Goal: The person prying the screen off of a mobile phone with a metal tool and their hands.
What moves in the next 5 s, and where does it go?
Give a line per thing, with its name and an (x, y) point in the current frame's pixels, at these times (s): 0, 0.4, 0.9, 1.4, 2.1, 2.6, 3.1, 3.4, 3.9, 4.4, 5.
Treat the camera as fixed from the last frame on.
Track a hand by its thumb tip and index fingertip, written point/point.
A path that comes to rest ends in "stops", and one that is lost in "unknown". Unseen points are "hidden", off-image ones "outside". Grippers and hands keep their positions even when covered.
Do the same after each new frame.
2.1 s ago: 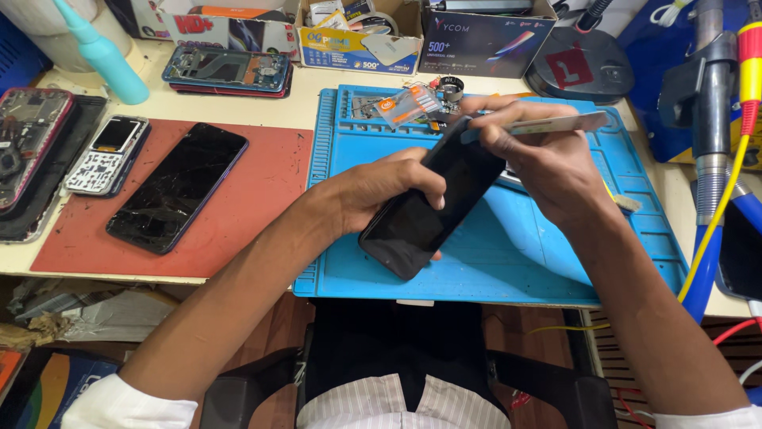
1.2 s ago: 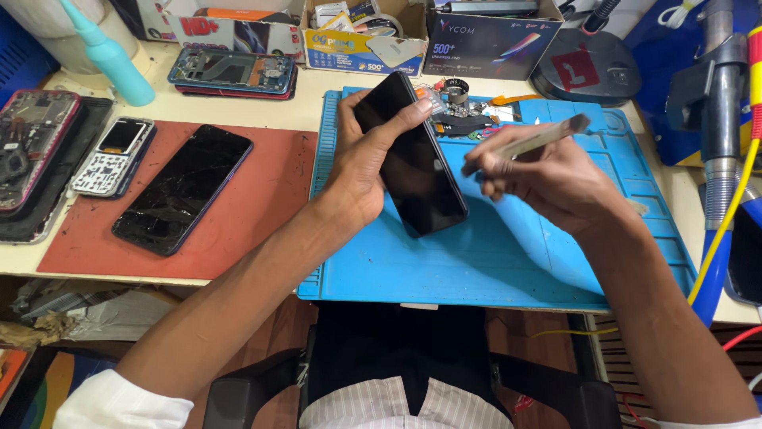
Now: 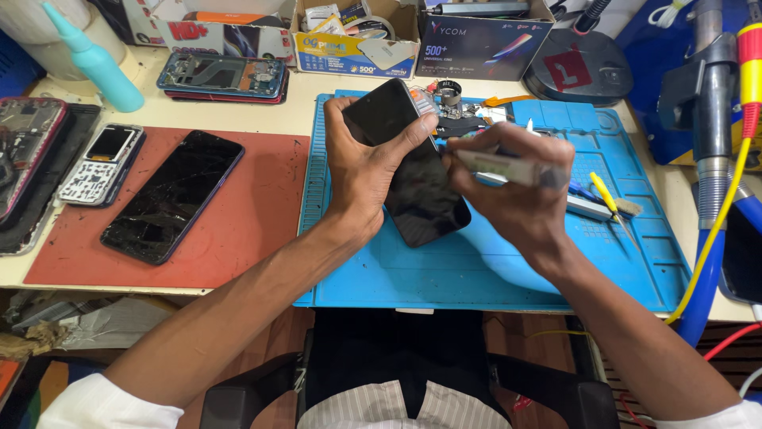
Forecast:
black smartphone: (406, 163) (402, 165) (400, 166) (399, 169) (389, 166) (400, 152) (414, 193) (411, 188) (410, 185) (405, 184) (392, 183)
flat metal pry tool: (506, 167) (504, 168) (473, 220) (502, 172) (506, 177) (514, 183) (521, 179) (530, 174) (572, 138) (551, 148) (536, 139)
left hand: (430, 125)/(371, 98) (422, 120)/(365, 101) (417, 121)/(366, 109) (410, 124)/(362, 112) (398, 118)/(353, 112) (411, 118)/(357, 100) (452, 267)/(445, 171) (459, 249)/(439, 175) (460, 236)/(426, 180) (470, 220)/(445, 177) (451, 208)/(436, 170)
right hand: (448, 159)/(456, 147) (448, 162)/(458, 158) (441, 185)/(457, 189) (447, 173)/(458, 176) (459, 180)/(461, 177) (462, 183)/(466, 175) (475, 188)/(477, 173) (467, 187)/(472, 167) (508, 156)/(510, 146) (496, 161)/(495, 142) (474, 167)/(478, 147)

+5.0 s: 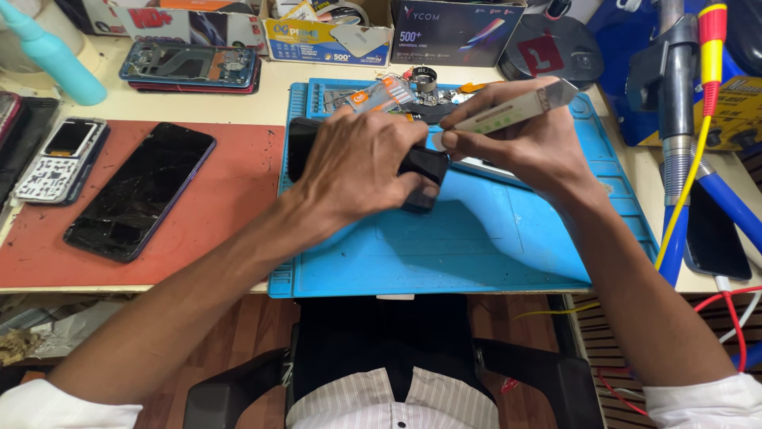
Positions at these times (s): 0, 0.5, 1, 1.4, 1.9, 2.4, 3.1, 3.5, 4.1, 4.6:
black smartphone: (367, 163) (353, 155) (351, 156) (353, 159) (351, 167) (347, 173) (348, 176) (347, 168) stops
flat metal pry tool: (506, 114) (487, 116) (500, 119) (500, 126) (482, 173) (470, 193) (494, 156) (511, 138) (516, 134) (509, 142)
left hand: (427, 187)/(411, 149) (423, 177)/(398, 138) (423, 181)/(398, 147) (424, 183)/(401, 143) (423, 203)/(388, 152) (436, 185)/(393, 155) (446, 193)/(389, 162) (447, 178)/(396, 144) (448, 175)/(402, 136) (447, 177)/(401, 131)
right hand: (447, 145)/(451, 124) (435, 137)/(436, 119) (447, 138)/(448, 120) (443, 146)/(450, 127) (434, 152)/(446, 154) (429, 155)/(439, 166) (433, 151)/(448, 146) (450, 134)/(457, 126) (464, 134)/(464, 113) (451, 143)/(458, 123)

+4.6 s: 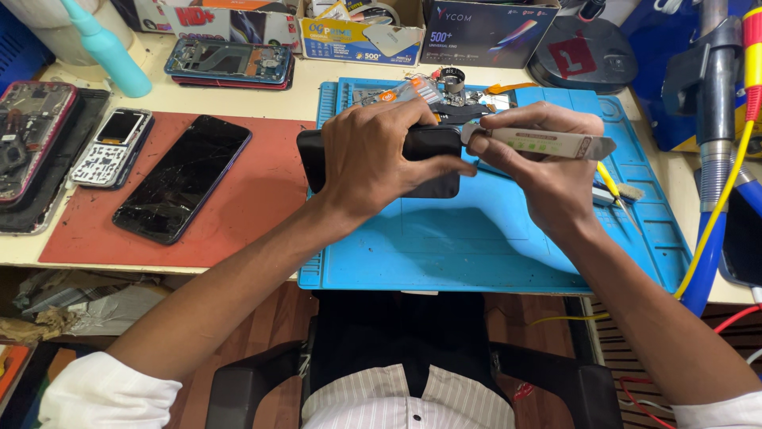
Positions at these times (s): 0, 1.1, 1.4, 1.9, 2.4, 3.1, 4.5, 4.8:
flat metal pry tool: (538, 142) (502, 190) (517, 163) (529, 158) (533, 132) (525, 151) (510, 160) (505, 157)
left hand: (474, 174)/(430, 128) (470, 181)/(435, 133) (475, 182)/(430, 131) (433, 197)/(429, 120) (443, 195)/(428, 132) (440, 191)/(432, 137) (442, 181)/(428, 124) (439, 181)/(425, 120)
right hand: (480, 141)/(487, 122) (460, 137)/(471, 145) (462, 127)/(478, 125) (462, 136)/(466, 133) (482, 123)/(482, 106) (472, 134)/(475, 128) (461, 150)/(468, 149) (456, 146)/(467, 145)

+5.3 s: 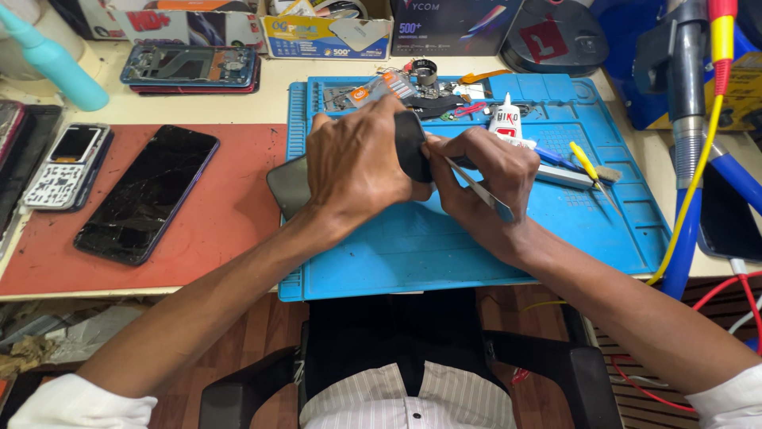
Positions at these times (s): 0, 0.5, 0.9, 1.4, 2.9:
black smartphone: (350, 164) (358, 169) (365, 180) (361, 177) (356, 175)
flat metal pry tool: (472, 181) (493, 136) (474, 137) (486, 133) (509, 136)
left hand: (425, 187)/(398, 127) (439, 191)/(397, 134) (448, 209)/(412, 145) (447, 204)/(415, 125) (446, 216)/(424, 145)
right hand: (425, 141)/(443, 149) (433, 136)/(439, 132) (431, 136)/(439, 130) (433, 156)/(453, 146) (447, 161)/(453, 155)

